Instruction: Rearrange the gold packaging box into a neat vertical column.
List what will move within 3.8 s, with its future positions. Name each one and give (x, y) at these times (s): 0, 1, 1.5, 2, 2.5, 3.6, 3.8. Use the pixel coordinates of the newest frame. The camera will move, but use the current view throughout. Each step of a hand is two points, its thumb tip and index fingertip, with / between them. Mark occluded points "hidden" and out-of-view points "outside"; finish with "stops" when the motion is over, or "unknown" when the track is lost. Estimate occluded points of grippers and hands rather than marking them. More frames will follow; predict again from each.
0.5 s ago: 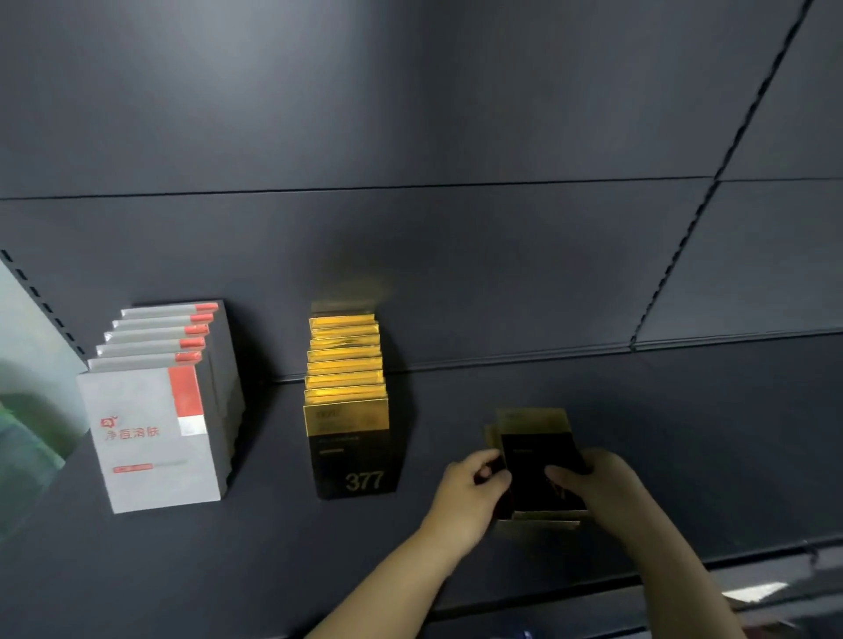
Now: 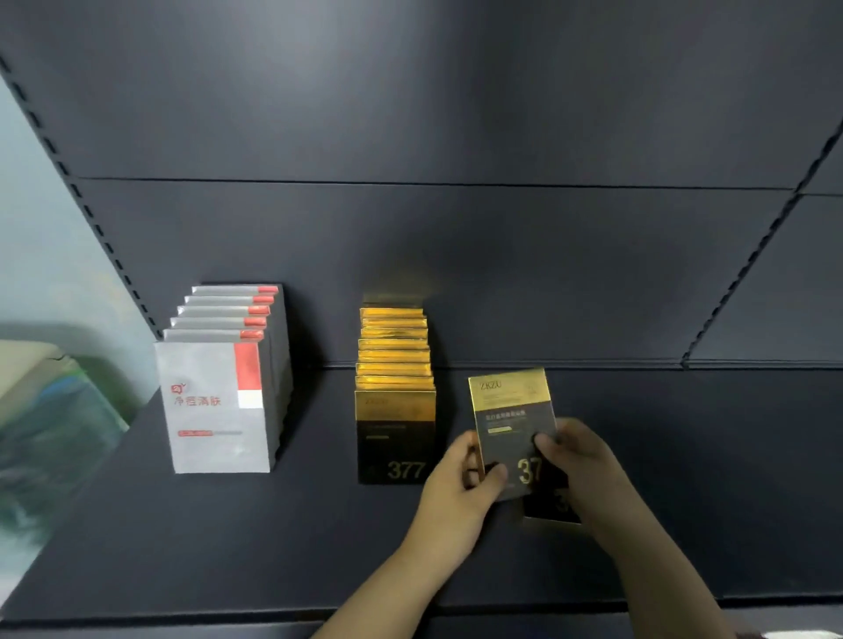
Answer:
black and gold 377 box: (514, 432) (392, 431) stops
black and gold 377 box: (549, 498) (556, 479) (508, 480) (392, 477) (394, 480) stops
left hand: (505, 468)/(503, 432) (502, 509)/(501, 479) (472, 496)/(467, 443) (358, 480)/(349, 458) (347, 470)/(337, 442) (356, 339)/(391, 344) (357, 338)/(391, 346)
right hand: (539, 439)/(528, 435) (545, 453)/(582, 443) (518, 478)/(518, 441) (406, 483)/(436, 436) (421, 451)/(443, 415) (440, 328)/(403, 335) (438, 333)/(404, 340)

